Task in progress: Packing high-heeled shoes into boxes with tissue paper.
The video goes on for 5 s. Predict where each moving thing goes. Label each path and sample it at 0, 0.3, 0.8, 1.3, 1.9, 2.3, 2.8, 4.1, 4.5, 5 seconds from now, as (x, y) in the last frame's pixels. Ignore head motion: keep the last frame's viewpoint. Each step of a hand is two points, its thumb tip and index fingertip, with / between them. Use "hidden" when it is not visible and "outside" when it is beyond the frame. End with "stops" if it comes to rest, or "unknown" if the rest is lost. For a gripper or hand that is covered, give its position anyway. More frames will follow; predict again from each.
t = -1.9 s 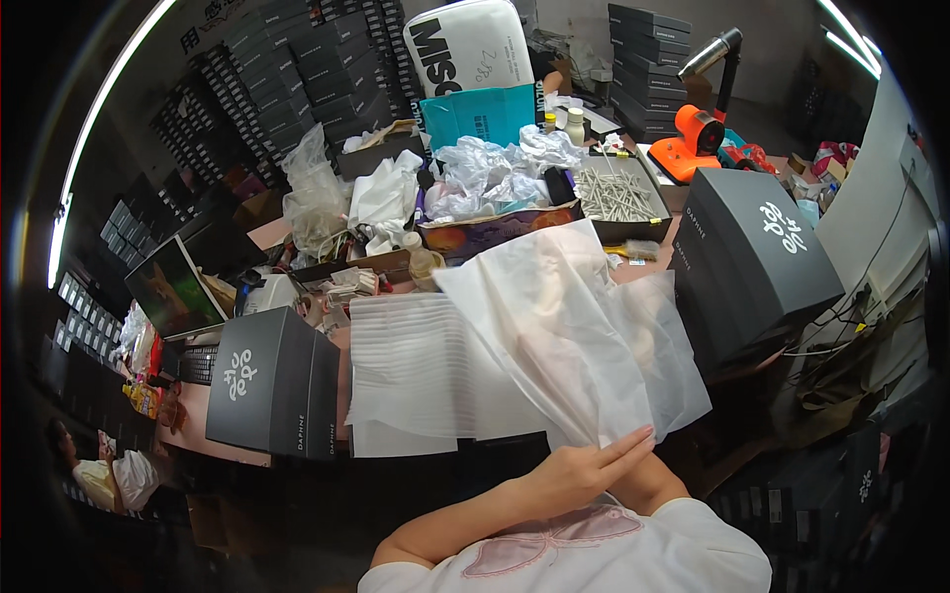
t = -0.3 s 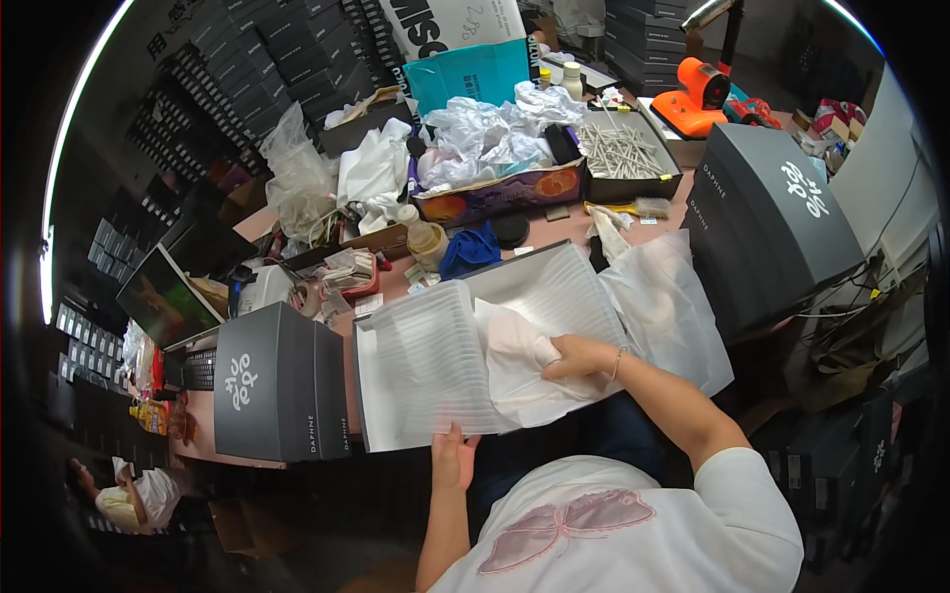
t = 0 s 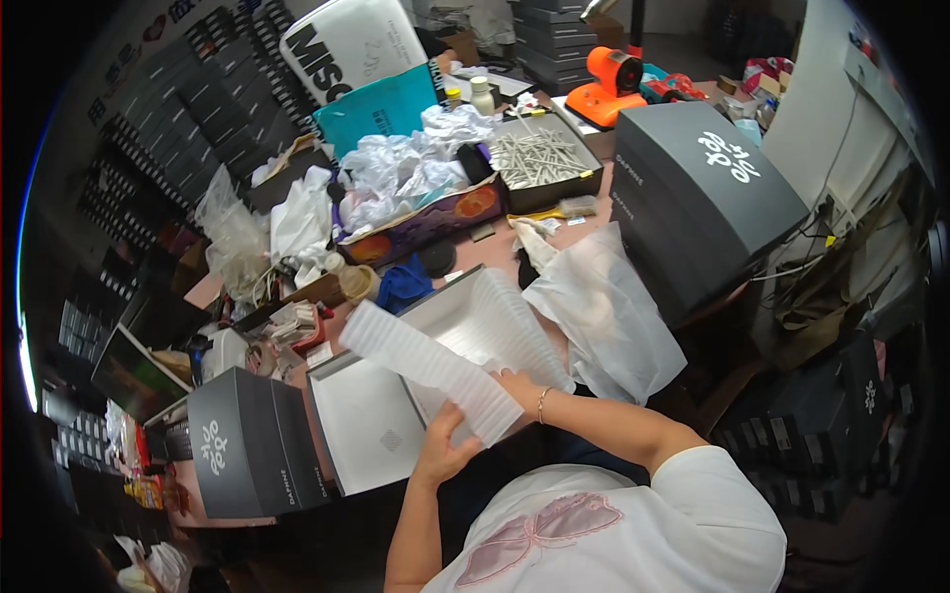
shoe in white dust bag: (482, 380) (469, 407) hidden hidden hidden hidden hidden hidden hidden hidden
shoe in white dust bag: (603, 314) (603, 314) (604, 313) (563, 329) (431, 395) (456, 418) (470, 358) hidden hidden hidden
grey shoebox base, white inside: (478, 341) (478, 341) (478, 341) (478, 341) (478, 341) (478, 341) (478, 341) (478, 341) (478, 341) (454, 374)
grey shoebox lid with white logo: (364, 423) (364, 423) (364, 423) (364, 423) (364, 423) (364, 423) (364, 423) (358, 428) (332, 417) (421, 358)
ribbed white foam sheet: (430, 371) (452, 369) (448, 363) (427, 365) (427, 365) (427, 365) hidden hidden hidden hidden
ribbed white foam sheet: (517, 326) (517, 326) (517, 326) (517, 326) (517, 326) (517, 326) (517, 326) (428, 361) (441, 353) hidden
left hand: (475, 430)/(466, 396) (510, 375)/(500, 369) (505, 375)/(487, 345) (465, 313)/(491, 313) (383, 445)/(346, 398) (400, 441)/(376, 394) (483, 393)/(469, 376) (441, 443)/(428, 433) (396, 444)/(388, 441) (390, 466)/(396, 429)
right hand: (495, 410)/(485, 383) (657, 357)/(653, 336) (660, 342)/(660, 323) (510, 239)/(480, 214) (552, 399)/(523, 311) (533, 435)/(523, 354) (504, 369)/(497, 335) (525, 378)/(516, 371) (443, 404)/(409, 360) (519, 315)/(507, 289)

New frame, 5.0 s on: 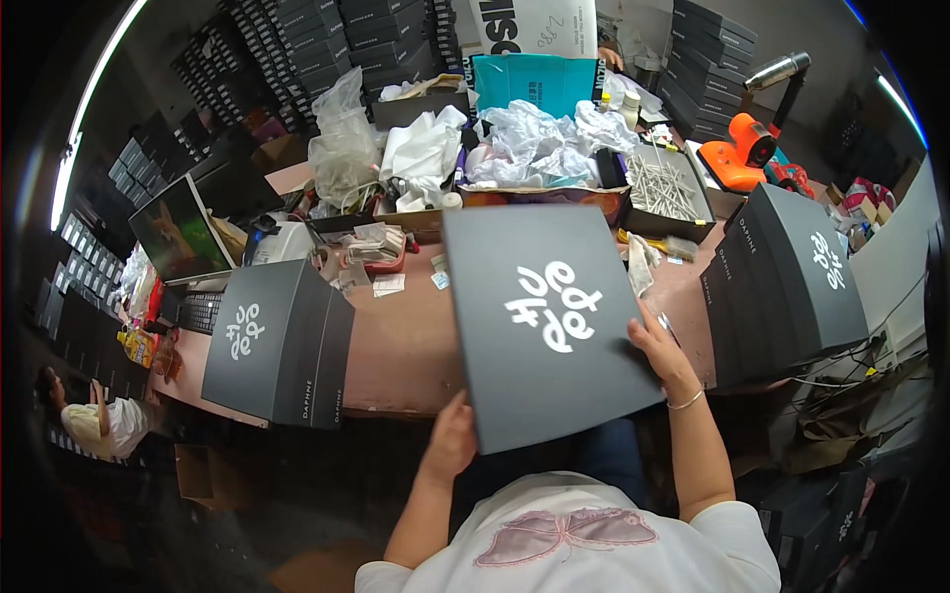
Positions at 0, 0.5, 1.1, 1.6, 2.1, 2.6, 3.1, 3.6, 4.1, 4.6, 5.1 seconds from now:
grey shoebox base, white inside: (552, 348) (532, 359) (539, 351) (824, 289) (821, 254) stops
grey shoebox lid with white logo: (549, 319) (550, 332) (556, 333) (865, 222) (860, 221) stops
grey shoebox base, white inside: (289, 345) (289, 345) (289, 345) (289, 345) (289, 345) (293, 349) (475, 377) (559, 372) (563, 354) stops
grey shoebox lid with white logo: (248, 334) (248, 334) (248, 334) (248, 334) (248, 334) (258, 323) (471, 364) (558, 360) (555, 327) (412, 358) (400, 354)
left hand: (452, 410)/(468, 377) (479, 372)/(478, 357) (477, 360)/(504, 349) (781, 332)/(782, 288) (226, 404)/(230, 415) (248, 385)/(260, 391) (470, 453)/(461, 447) (481, 380)/(493, 385) (443, 397)/(431, 361) (375, 380)/(363, 358) (490, 331)/(491, 327)
right hand: (634, 320)/(622, 294) (592, 343)/(601, 330) (618, 361)/(622, 323) (915, 303)/(906, 277) unknown

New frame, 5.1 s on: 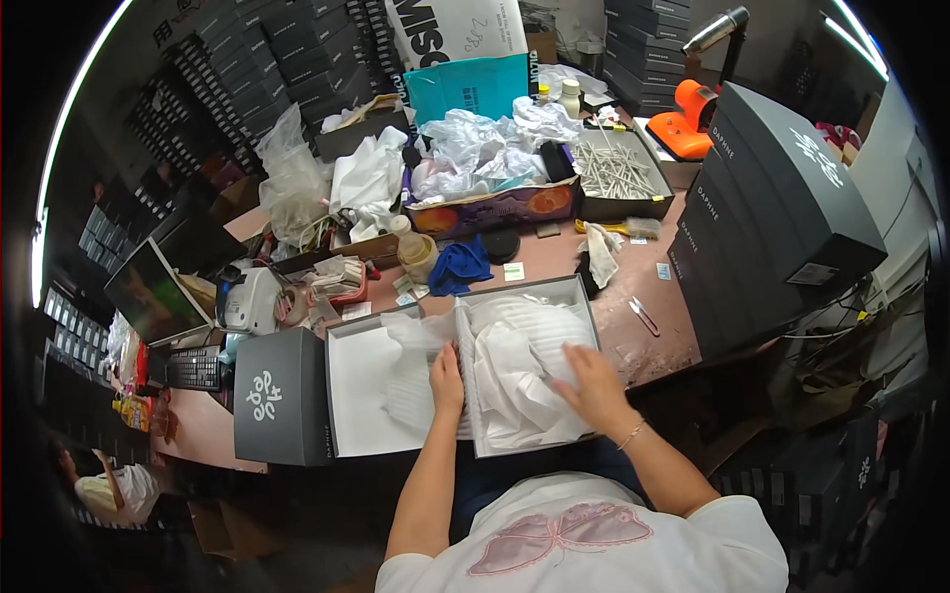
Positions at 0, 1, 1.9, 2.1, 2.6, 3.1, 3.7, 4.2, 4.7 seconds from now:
ribbed white foam sheet: (427, 368) (452, 380) hidden hidden hidden hidden hidden hidden hidden
beige satin high-heeled shoe: hidden hidden (436, 382) (467, 387) (636, 286) (484, 377) (485, 367) (490, 397) (476, 396)
white fabric dust bag: (517, 385) (517, 385) (442, 374) (475, 399) (492, 345) (529, 334) stops
white shoe support stick: hidden hidden hidden hidden (665, 299) (519, 405) hidden hidden hidden
white card toe insert: hidden hidden hidden hidden (625, 265) (562, 297) (476, 339) (511, 336) (547, 334)
left hand: (458, 347)/(460, 342) (415, 363)/(415, 350) (377, 394)/(394, 364) (389, 387)/(396, 359) (513, 418)/(490, 391) (481, 395)/(490, 361) (441, 354)/(496, 341) (439, 387)/(488, 363) (428, 390)/(474, 370)
right hand: (561, 387)/(564, 347) (540, 383)/(540, 341) (527, 437)/(519, 401) (581, 358)/(542, 347) (691, 334)/(684, 311) (549, 418)/(545, 403) (526, 315)/(518, 296) (480, 378)/(480, 373) (531, 357)/(537, 338)

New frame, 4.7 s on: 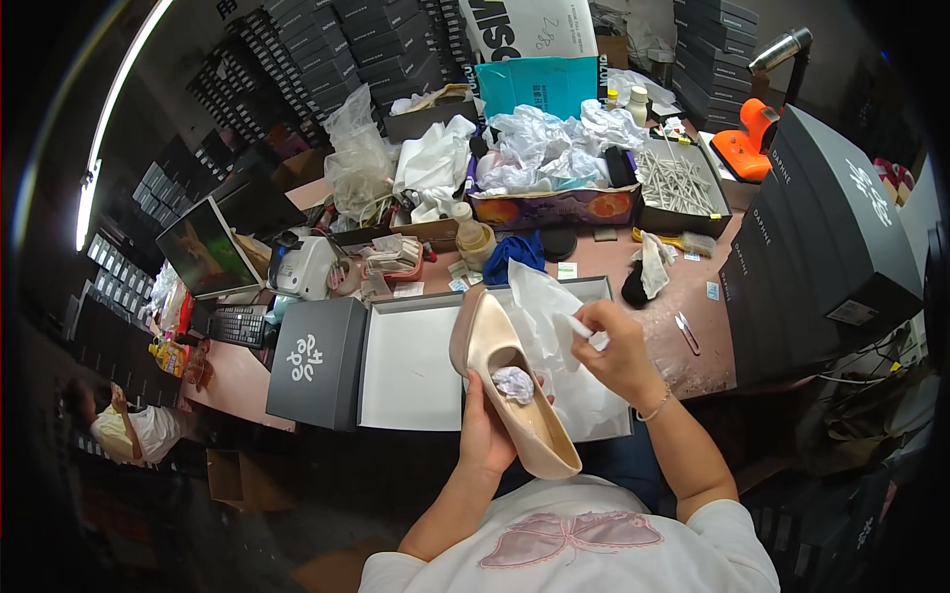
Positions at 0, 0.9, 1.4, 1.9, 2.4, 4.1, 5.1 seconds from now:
beige satin high-heeled shoe: (511, 382) (466, 404) (491, 415) (462, 395) (515, 457) (512, 475) (512, 467)
white card toe insert: (588, 332) (543, 377) (550, 377) (558, 378) (571, 380) (542, 377) (531, 484)
left hand: (466, 370)/(513, 358) (430, 397)/(472, 381) (461, 411)/(492, 394) (431, 409)/(454, 382) (487, 519)/(449, 414) (453, 427)/(475, 421) (470, 412)/(486, 407)
right hand: (569, 353)/(577, 336) (555, 395)/(557, 387) (499, 410)/(503, 407) (519, 402)/(514, 354) (528, 472)/(480, 407) (553, 436)/(541, 407) (552, 492)/(535, 467)

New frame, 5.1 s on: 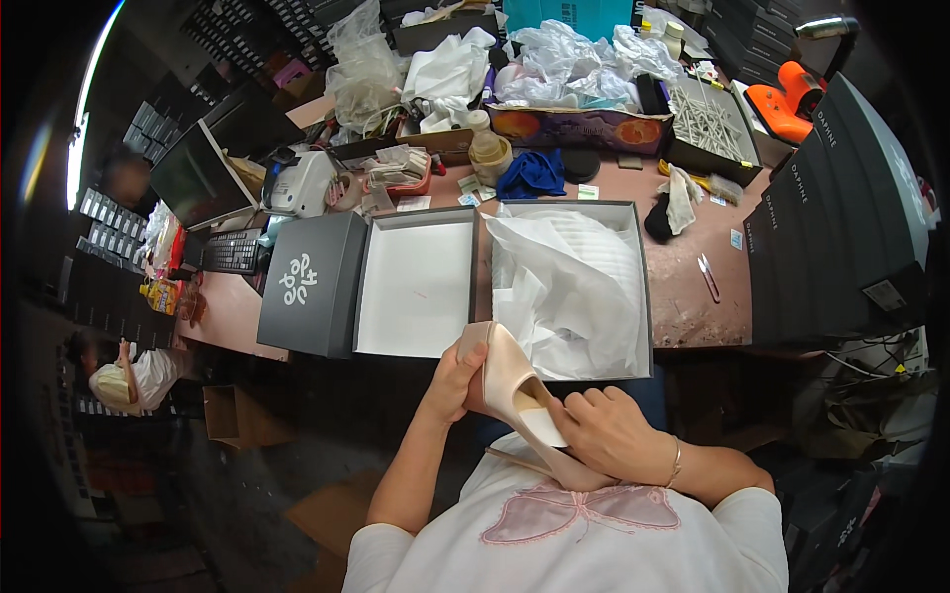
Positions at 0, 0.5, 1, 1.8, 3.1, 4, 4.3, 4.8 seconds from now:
beige satin high-heeled shoe: (522, 406) (522, 409) (522, 408) (524, 409) (518, 413) (462, 393) (426, 324) (416, 327)
white fabric dust bag: (561, 301) (561, 301) (561, 301) (561, 301) (551, 292) (556, 289) (551, 297) (468, 282)
white card toe insert: (543, 427) (540, 407) (527, 403) (514, 392) (506, 395) (449, 378) (408, 301) (402, 304)
left hand: (481, 341)/(497, 336) (480, 345)/(496, 340) (476, 344)/(495, 342) (464, 346)/(487, 340) (452, 350)/(481, 346) (393, 331)/(418, 316) (360, 243)/(396, 234) (384, 219)/(423, 191)
right hand: (565, 437)/(550, 408) (568, 452)/(544, 425) (556, 435)/(536, 411) (570, 318)/(570, 305) (570, 337)/(569, 326) (522, 371)/(541, 287) (614, 322)/(617, 292) (462, 272)/(440, 267)

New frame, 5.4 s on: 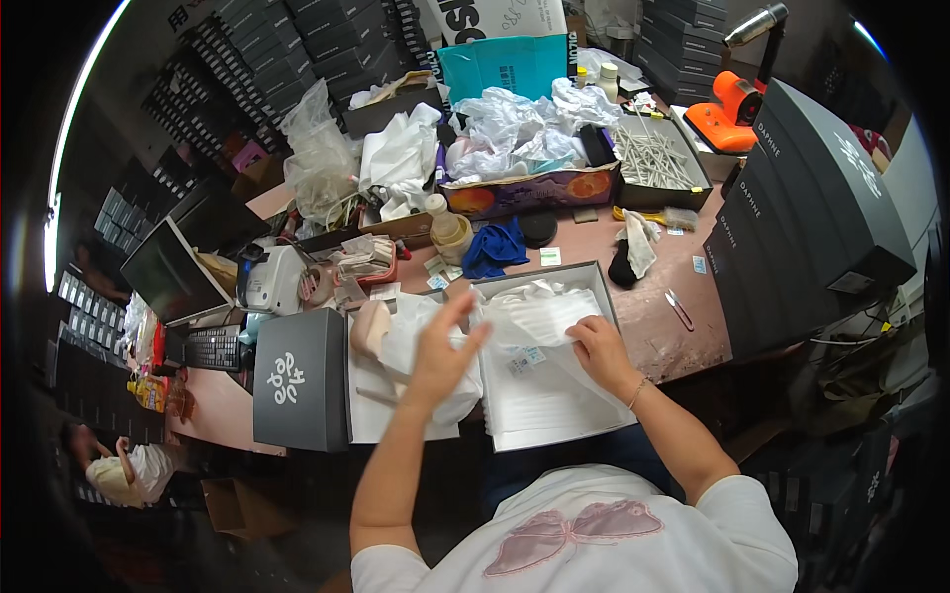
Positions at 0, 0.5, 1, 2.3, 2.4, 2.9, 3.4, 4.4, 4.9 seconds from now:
ribbed white foam sheet: (546, 323) (587, 352) (647, 308) (634, 372) stops
beige satin high-heeled shoe: hidden hidden (520, 325) (520, 325) (526, 320) (535, 328) (501, 294) (575, 337) (505, 345)
white fabric dust bag: (527, 296) (527, 296) (527, 296) (527, 296) (547, 336) (544, 351) (519, 386) (529, 390) (529, 390)
white shoe support stick: hidden hidden hidden hidden hidden hidden (498, 307) (607, 342) (557, 379)
left hand: (483, 332)/(460, 295) (552, 338)/(525, 311) (633, 369)/(619, 328) (497, 381)/(474, 358) (509, 386)/(492, 363) (524, 399)/(491, 374) (506, 387)/(516, 364) (546, 380)/(545, 338) (524, 383)/(503, 347)
right hand: (576, 347)/(570, 334) (625, 338)/(616, 330) (578, 351)/(585, 305) (574, 314)/(568, 287) (553, 328)/(543, 300) (551, 322)/(544, 296) (576, 465)/(566, 451) (677, 358)/(647, 337) (566, 393)/(578, 393)

